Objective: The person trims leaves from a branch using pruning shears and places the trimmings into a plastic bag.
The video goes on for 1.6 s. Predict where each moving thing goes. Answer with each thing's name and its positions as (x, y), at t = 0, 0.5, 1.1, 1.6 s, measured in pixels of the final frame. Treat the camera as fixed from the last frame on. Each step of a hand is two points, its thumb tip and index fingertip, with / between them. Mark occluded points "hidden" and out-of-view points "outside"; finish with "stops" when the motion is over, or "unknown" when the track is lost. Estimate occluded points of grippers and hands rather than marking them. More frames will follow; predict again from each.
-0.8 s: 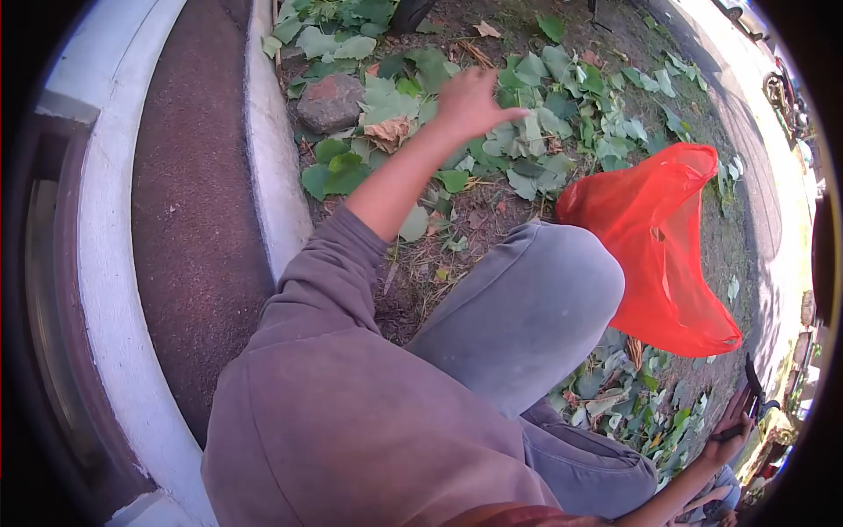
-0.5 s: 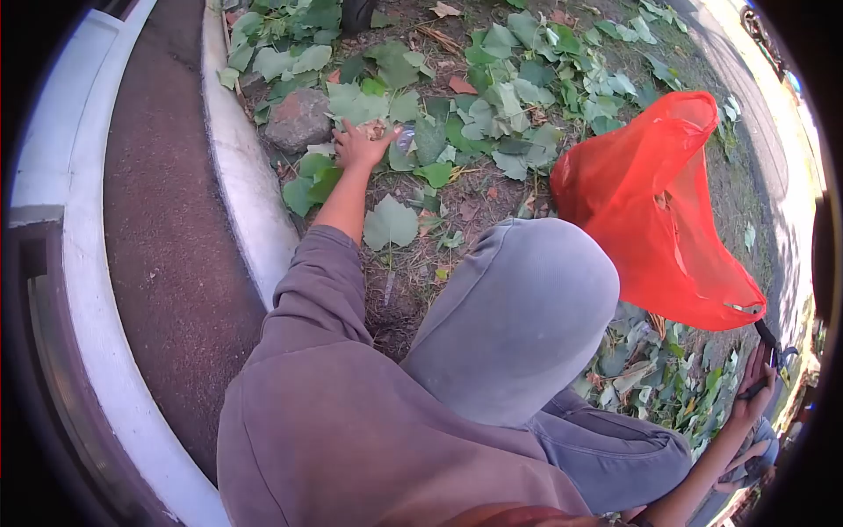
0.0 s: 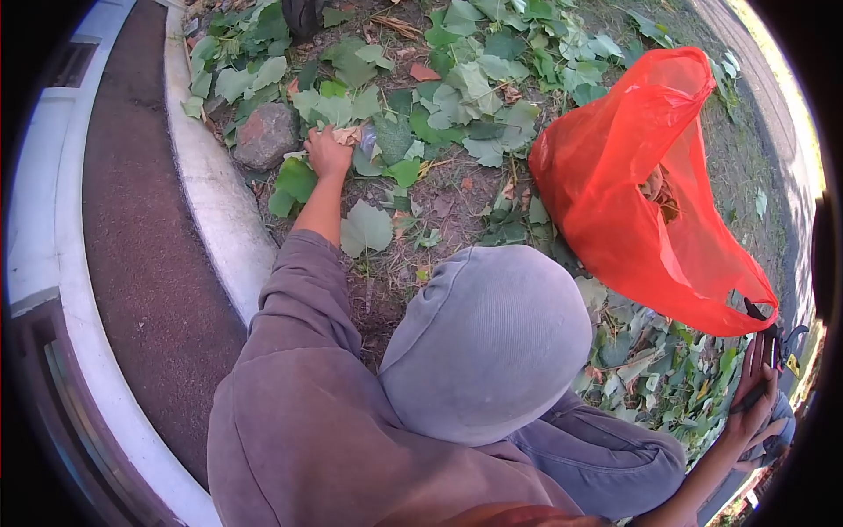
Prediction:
dry brown leaf: (346, 136) (352, 109) (376, 103) (420, 105)
branch with green leaves: (332, 112) (333, 134) (353, 124) (392, 86)
black pruning shears: (764, 356) (759, 340) (747, 362) (748, 360)
left hand: (349, 145)/(326, 130) (352, 116)/(344, 99) (374, 114)/(353, 83) (412, 103)/(414, 79)
right hand: (768, 363)/(770, 338) (763, 349)/(762, 323) (750, 368)/(750, 353) (751, 362)/(751, 337)

